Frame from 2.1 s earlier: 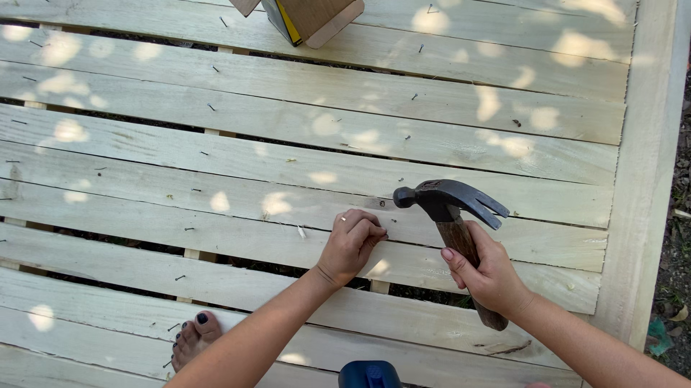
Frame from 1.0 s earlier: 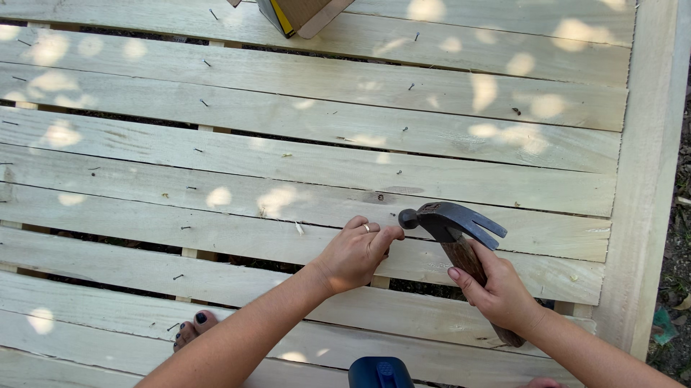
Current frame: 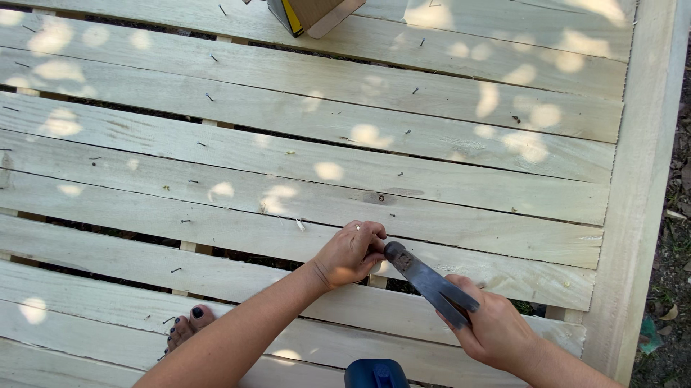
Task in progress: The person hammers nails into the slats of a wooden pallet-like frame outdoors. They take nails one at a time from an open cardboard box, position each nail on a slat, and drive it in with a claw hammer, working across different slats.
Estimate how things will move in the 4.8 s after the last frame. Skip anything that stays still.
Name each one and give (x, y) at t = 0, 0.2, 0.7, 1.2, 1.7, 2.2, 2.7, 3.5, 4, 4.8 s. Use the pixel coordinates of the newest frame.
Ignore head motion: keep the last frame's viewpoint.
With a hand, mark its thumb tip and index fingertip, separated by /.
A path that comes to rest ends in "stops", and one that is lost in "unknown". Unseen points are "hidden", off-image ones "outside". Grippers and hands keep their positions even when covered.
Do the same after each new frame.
claw hammer with wooden handle: (441, 293) (449, 286) (425, 302) (457, 283) (468, 277) (445, 280) (439, 288) (456, 150) (445, 134) (459, 134)
open cardboard box of nails: (308, 13) (308, 13) (308, 13) (308, 13) (308, 13) (308, 13) (308, 13) (308, 13) outside (319, 152)
left hand: (381, 256)/(380, 236) (380, 262)/(379, 241) (360, 208)/(374, 189) (360, 202)/(373, 183) (358, 199)/(377, 184) (357, 203)/(376, 186) (356, 204)/(378, 185) (322, 52)/outside (297, 14)/(289, 15) (401, 201)/(405, 173)
right hand: (448, 315)/(446, 287) (451, 309)/(448, 283) (450, 323)/(439, 287) (450, 305)/(451, 293) (463, 295)/(458, 265) (451, 292)/(432, 298) (442, 294)/(429, 301) (432, 168)/(435, 158) (417, 154)/(424, 143) (446, 161)/(476, 130)

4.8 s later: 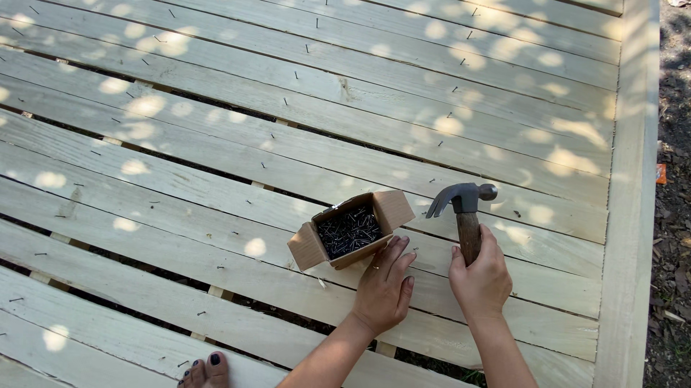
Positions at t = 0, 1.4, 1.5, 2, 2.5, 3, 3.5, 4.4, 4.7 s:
open cardboard box of nails: (351, 230) (329, 221) stops
left hand: (415, 279)/(421, 255) (518, 233)/(522, 205) (516, 235)/(524, 206) (517, 236)/(531, 210) (530, 246)/(531, 216) (523, 237)/(525, 212) (537, 258)/(512, 233) (548, 272)/(517, 246) (504, 258)/(484, 241)
right hand: (456, 247)/(483, 223) (585, 251)/(627, 223) (580, 254)/(620, 227) (582, 256)/(622, 226) (576, 256)/(618, 228) (572, 246)/(607, 220) (554, 218)/(586, 194) (555, 205)/(599, 179) (555, 209)/(602, 180)

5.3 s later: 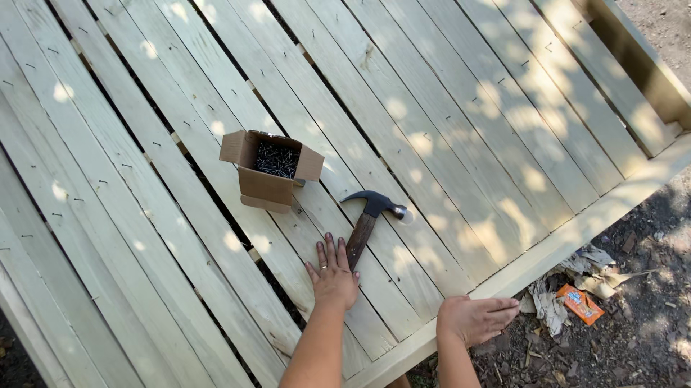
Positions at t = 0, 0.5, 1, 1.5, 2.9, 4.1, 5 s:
claw hammer with wooden handle: (363, 228) (364, 221) (362, 223) (362, 225) (365, 216) (379, 215) (242, 313)
small metal nail: hidden hidden hidden hidden (207, 247) (241, 253) (247, 253)
left hand: (356, 265)/(339, 229) (351, 291)/(342, 241) (276, 156)/(283, 150) (294, 170)/(297, 167) (212, 244)/(208, 238) (247, 250)/(246, 252) (255, 250)/(250, 252)
right hand: (471, 295)/(525, 302) (360, 218)/(383, 222) (367, 221)/(388, 227) (369, 223)/(391, 228) (378, 207)/(405, 210) (392, 199)/(419, 197) (284, 303)/(293, 299)

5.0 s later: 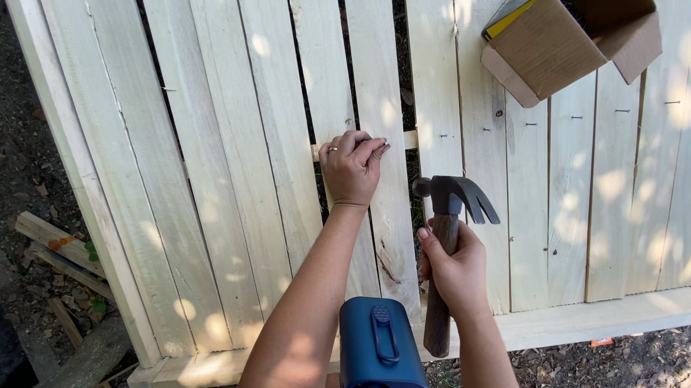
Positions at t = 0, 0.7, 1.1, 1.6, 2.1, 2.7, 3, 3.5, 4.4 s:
claw hammer with wooden handle: (445, 235) (440, 191) (446, 185) (421, 185) (412, 177) (462, 170) (488, 147) (471, 140) (470, 135)
open cardboard box of nails: (570, 41) (570, 41) (570, 41) (570, 41) (570, 41) (570, 41) (549, 11) (424, 49) (446, 37)
left hand: (387, 144)/(381, 143) (388, 144)/(381, 140) (377, 175)/(358, 120) (375, 175)/(357, 123) (370, 176)/(354, 120) (498, 47)/(516, 19) (503, 52)/(508, 51) (432, 79)/(414, 78) (404, 45)/(410, 41)
right hand: (420, 228)/(424, 227) (417, 190)/(424, 181) (423, 192)/(427, 185) (406, 183)/(410, 175) (397, 174)/(407, 178) (451, 164)/(466, 173) (449, 150)/(474, 165) (465, 140)/(471, 155) (463, 133)/(471, 149)

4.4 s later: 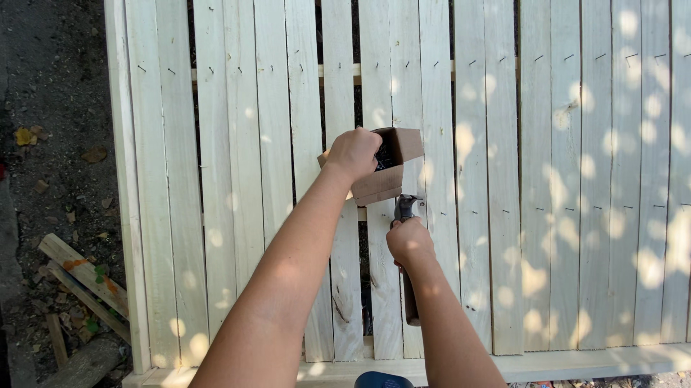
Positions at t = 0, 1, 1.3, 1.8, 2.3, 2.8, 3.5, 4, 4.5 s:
claw hammer with wooden handle: (404, 222) (405, 226) (403, 228) (403, 229) (409, 226) (408, 223) (410, 227) (385, 280) (349, 272)
small metal nail: hidden hidden hidden hidden (292, 181) (314, 214) (318, 213) (322, 216) (326, 217)
left hand: (365, 157)/(368, 155) (366, 158)/(372, 160) (363, 161)/(369, 164) (378, 160)/(379, 155) (293, 182)/(291, 172) (315, 214)/(313, 212) (318, 212)/(315, 215) (321, 216)/(317, 216) (326, 218)/(322, 219)
right hand: (398, 220)/(406, 231) (397, 229)/(406, 237) (395, 229)/(407, 235) (395, 232)/(405, 240) (400, 226)/(407, 237) (399, 223)/(411, 235) (399, 228)/(413, 238) (376, 270)/(384, 272) (337, 268)/(346, 266)

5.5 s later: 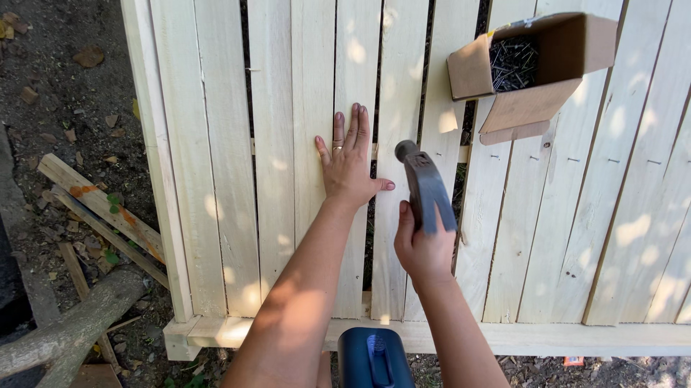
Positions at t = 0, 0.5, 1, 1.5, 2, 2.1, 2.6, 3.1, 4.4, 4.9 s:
claw hammer with wooden handle: (425, 203) (430, 184) (451, 165) (447, 171) (443, 174) (445, 173) (452, 171) (448, 189) (403, 212) (404, 212)
small metal nail: hidden hidden hidden hidden hidden hidden (418, 64) (348, 148) (358, 149) (365, 146)
left hand: (393, 189)/(363, 104) (394, 192)/(366, 109) (458, 59)/(465, 29) (468, 92)/(471, 94) (489, 76)/(491, 81) (498, 71)/(511, 73) (416, 62)/(417, 42) (343, 146)/(337, 132) (348, 149)/(357, 125) (361, 149)/(366, 124)
right hand: (405, 196)/(412, 187) (414, 180)/(425, 183) (436, 160)/(449, 170) (423, 164)/(440, 178) (428, 169)/(441, 177) (429, 169)/(442, 178) (437, 163)/(450, 170) (433, 180)/(435, 194) (389, 207)/(402, 206) (389, 210)/(399, 209)

